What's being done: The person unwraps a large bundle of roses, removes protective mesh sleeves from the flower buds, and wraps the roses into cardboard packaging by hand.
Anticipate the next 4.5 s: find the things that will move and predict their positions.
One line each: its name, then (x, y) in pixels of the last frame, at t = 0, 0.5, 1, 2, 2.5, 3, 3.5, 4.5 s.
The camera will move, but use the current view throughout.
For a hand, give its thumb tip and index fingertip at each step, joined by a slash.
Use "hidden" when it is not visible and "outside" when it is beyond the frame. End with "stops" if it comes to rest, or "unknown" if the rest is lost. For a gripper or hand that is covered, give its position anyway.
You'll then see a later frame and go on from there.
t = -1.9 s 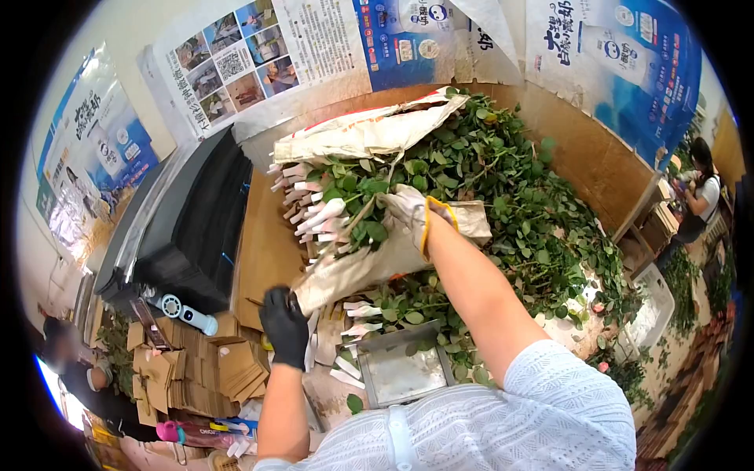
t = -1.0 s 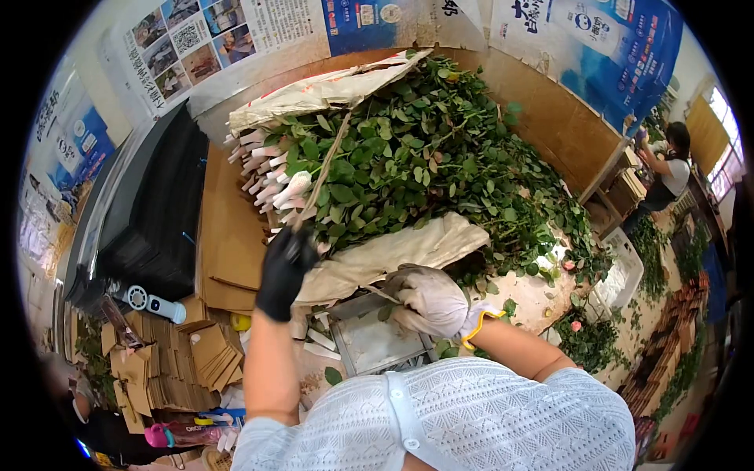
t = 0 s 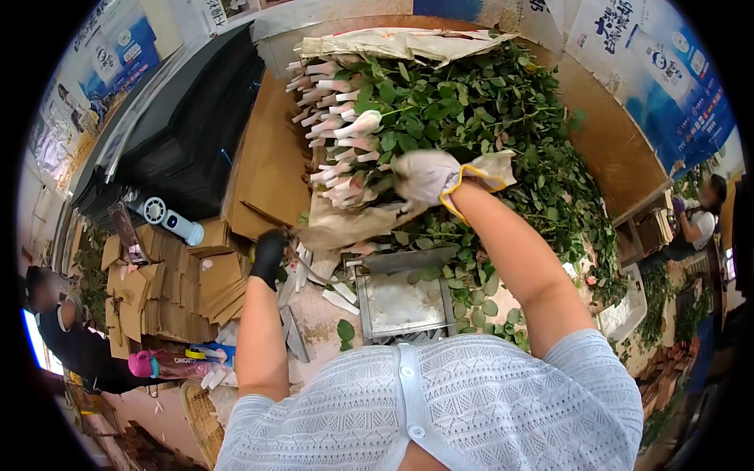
beige woven sack wrap: (395, 212) (398, 230) (397, 200) (414, 221) (406, 229) (376, 231) (376, 231) (411, 233)
left hand: (283, 236)/(290, 238) (324, 271)/(324, 270) (323, 196)/(321, 190) (335, 224)/(341, 212) (315, 294)/(316, 275) (352, 363)/(353, 347) (300, 344)/(298, 331) (317, 235)/(315, 238)
right hand: (403, 186)/(407, 181) (445, 237)/(428, 211) (447, 174)/(446, 169) (468, 211)/(470, 193) (470, 223)/(471, 200) (303, 238)/(300, 233) (336, 195)/(338, 188) (499, 184)/(493, 193)

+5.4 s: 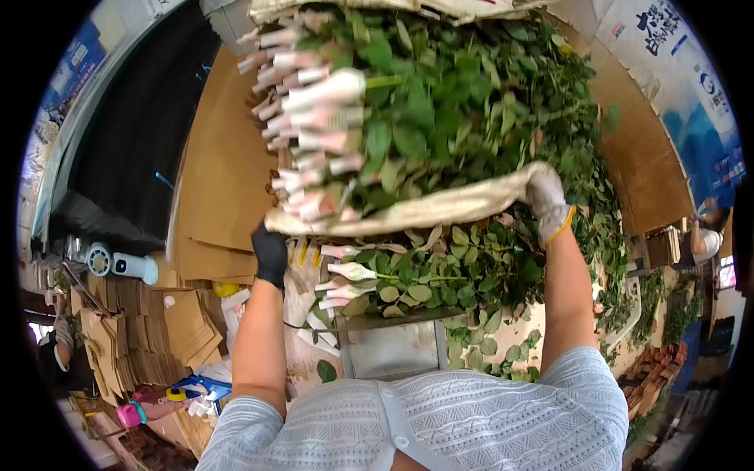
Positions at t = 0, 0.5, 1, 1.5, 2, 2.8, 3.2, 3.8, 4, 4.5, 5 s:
large bundle of roses: (418, 106) (431, 125) (424, 115) stops
beige woven sack wrap: (412, 212) (410, 244) (403, 250) (407, 261) (396, 246) (406, 238) stops
corrugated cardboard sheet: (230, 165) (230, 165) (230, 165) (230, 165) (230, 165) (230, 165) (230, 165) (230, 165) (230, 165) (216, 174) (218, 176)
rose with mesh sleeve: (383, 82) (383, 82) (383, 82) (383, 82) (383, 82) (416, 179) (410, 138) (393, 128) (364, 140) stops
left hand: (277, 227)/(284, 214) (288, 277)/(293, 261) (288, 278)/(291, 265) (289, 353)/(282, 333) (268, 347)/(264, 332) (300, 369)/(301, 353) (305, 370)/(307, 354) (304, 377)/(301, 361) (319, 379)/(315, 361) (288, 384)/(278, 369) (222, 328)/(190, 314)
right hand: (523, 175)/(520, 171) (519, 242)/(532, 225) (495, 248)/(494, 233) (487, 72)/(478, 66) outside (475, 184)/(489, 150) (498, 165)/(512, 158) (464, 126)/(466, 104) (367, 164)/(369, 135) (164, 301)/(179, 285) (171, 306)/(179, 250)

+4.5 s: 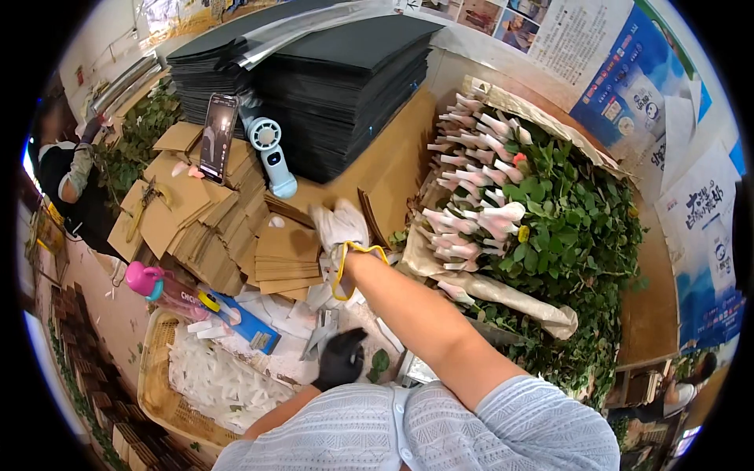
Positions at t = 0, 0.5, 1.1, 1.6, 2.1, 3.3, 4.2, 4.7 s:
corrugated cardboard sheet: (383, 165) (385, 167) (558, 250) (478, 326) (438, 358) (434, 363) (427, 361) (430, 335)
rose with mesh sleeve: (530, 213) (530, 213) (530, 213) (530, 213) (530, 213) (530, 213) (530, 213) (567, 251)
left hand: (360, 350)/(363, 332) (320, 276)/(304, 245) (297, 268)/(308, 249) (443, 373)/(450, 363) (416, 375)/(437, 343) (418, 375)/(448, 349) (416, 384)/(429, 356) (411, 376)/(426, 353)
right hand: (313, 216)/(326, 216) (323, 224)/(364, 192) (572, 363)/(574, 337) (511, 378)/(490, 381) (457, 374)/(456, 380) (450, 368)/(453, 367) (514, 319)/(512, 311) (602, 251)/(604, 238)

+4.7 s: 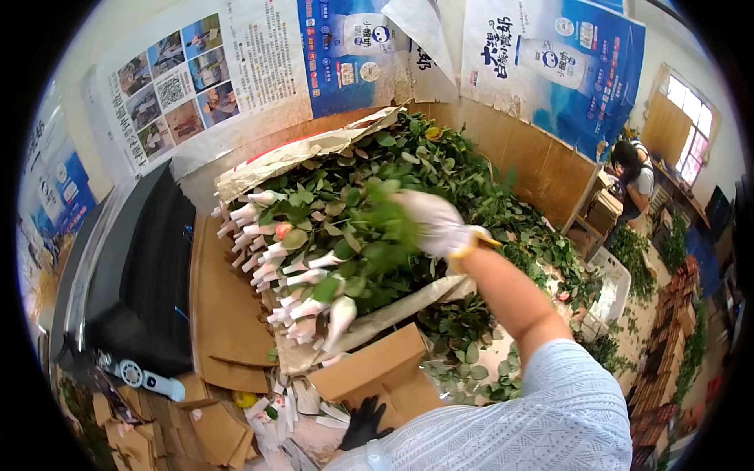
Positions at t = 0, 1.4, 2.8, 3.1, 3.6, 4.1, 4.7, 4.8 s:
corrugated cardboard sheet: (383, 383) (381, 390) (387, 392) (389, 394) (394, 399) (388, 393) stops
rose with mesh sleeve: (371, 253) (433, 349) hidden hidden hidden hidden hidden hidden
rose with mesh sleeve: hidden hidden (368, 115) (331, 221) (335, 221) (365, 97) (371, 214) (402, 236)
left hand: (390, 430)/(383, 405) (403, 413)/(405, 389) (377, 427)/(383, 413) (380, 425)/(384, 414) (408, 386)/(413, 360) (389, 428)/(389, 415) (382, 429)/(389, 418) (380, 428)/(387, 418)
right hand: (396, 222)/(389, 207) (599, 313)/(605, 309) (409, 142)/(391, 120) (390, 227)/(367, 205) (408, 205)/(401, 202) (426, 149)/(420, 136) (460, 215)/(447, 204) (489, 251)/(473, 237)

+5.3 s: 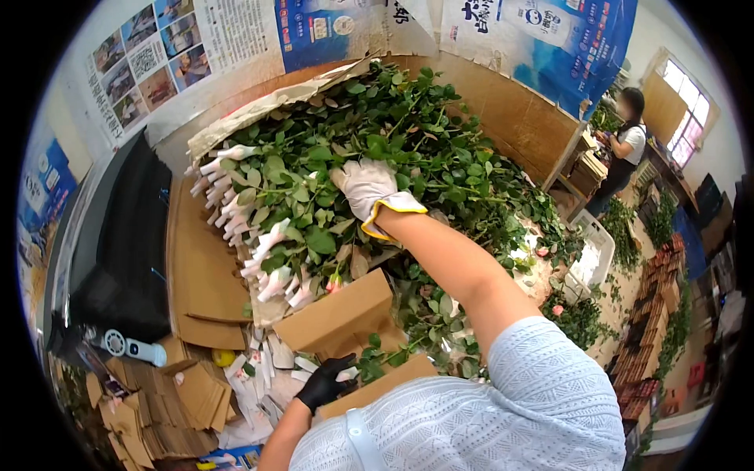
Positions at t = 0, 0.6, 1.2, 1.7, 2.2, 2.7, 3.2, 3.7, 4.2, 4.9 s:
corrugated cardboard sheet: (353, 336) (358, 335) (353, 339) (360, 340) (358, 341) (364, 332) (371, 329) (366, 327) (364, 332) (361, 334)
rose with mesh sleeve: (336, 183) (366, 339) (395, 345) hidden hidden hidden hidden hidden hidden hidden
rose with mesh sleeve: hidden (347, 170) (353, 166) (336, 222) (392, 350) hidden hidden hidden hidden hidden
rose with mesh sleeve: hidden hidden hidden hidden hidden hidden (267, 128) (252, 80) (392, 349) hidden
left hand: (352, 384)/(352, 359) (355, 392)/(356, 376) (353, 388)/(362, 372) (357, 388)/(355, 364) (352, 390)/(356, 367) (358, 385)/(359, 364) (353, 384)/(359, 363) (356, 381)/(357, 357) (356, 379)/(349, 357) (337, 357)/(340, 354)
right hand: (352, 180)/(344, 170) (444, 300)/(421, 295) (422, 172)/(408, 152) (445, 205)/(429, 190) (416, 237)/(397, 219) (309, 139)/(285, 127) (311, 113)/(296, 104) (315, 103)/(301, 83) (421, 319)/(408, 306) (602, 114)/(605, 94)

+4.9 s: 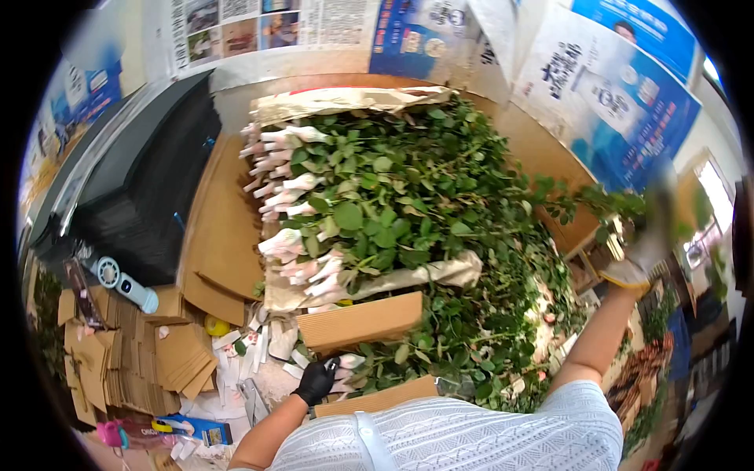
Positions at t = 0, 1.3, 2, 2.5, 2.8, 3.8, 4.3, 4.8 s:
rose with mesh sleeve: hidden hidden (461, 119) (359, 358) (360, 358) (355, 354) stops
white mesh bud sleeve: hidden hidden hidden hidden hidden (338, 375) (260, 395) hidden
left hand: (338, 363)/(340, 360) (350, 384)/(355, 363) (350, 399)/(358, 362) (349, 396)/(355, 369) (349, 389)/(352, 365) (325, 372)/(325, 368) (324, 409)/(319, 401) (285, 395)/(283, 385)
right hand: (648, 214)/(654, 197) (369, 311)/(357, 306) (485, 137)/(488, 137) (398, 358)/(377, 350) (388, 362)/(375, 345) (372, 383)/(356, 371) (370, 388)/(351, 370) (369, 383)/(349, 366)

